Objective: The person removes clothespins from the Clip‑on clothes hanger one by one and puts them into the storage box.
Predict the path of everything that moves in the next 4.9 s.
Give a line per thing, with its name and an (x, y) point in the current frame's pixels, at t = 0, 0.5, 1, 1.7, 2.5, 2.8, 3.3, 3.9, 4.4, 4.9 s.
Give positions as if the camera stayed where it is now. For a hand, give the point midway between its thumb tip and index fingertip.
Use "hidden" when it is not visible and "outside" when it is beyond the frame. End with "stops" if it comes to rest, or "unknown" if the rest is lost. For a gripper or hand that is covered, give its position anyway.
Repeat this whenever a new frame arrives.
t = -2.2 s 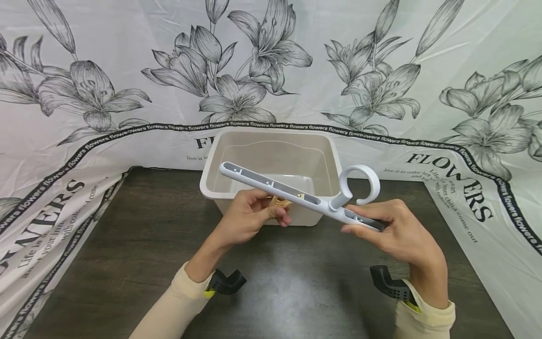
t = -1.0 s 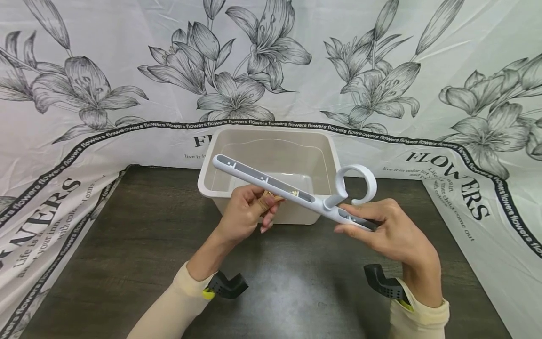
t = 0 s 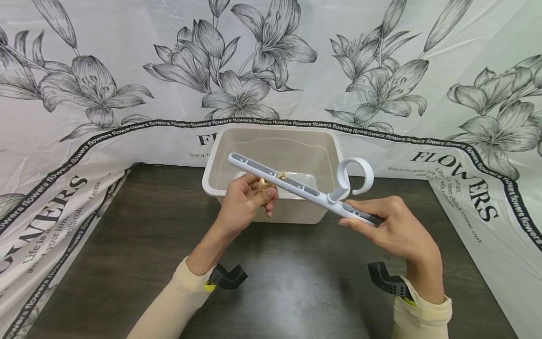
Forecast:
white clip-on clothes hanger: (307, 192) (310, 186) (314, 185) (319, 182) (323, 184) (321, 185) (306, 197) (282, 223) (276, 242) (270, 262)
beige clothespin: (265, 185) (266, 187) (258, 179) (244, 158) hidden hidden hidden hidden hidden hidden
left hand: (275, 188) (274, 191) (265, 181) (251, 161) (242, 149) (231, 146) (219, 171) (208, 205) (209, 234) (208, 257)
right hand: (340, 217) (344, 216) (348, 215) (352, 213) (351, 213) (349, 214) (337, 220) (316, 246) (313, 257) (303, 272)

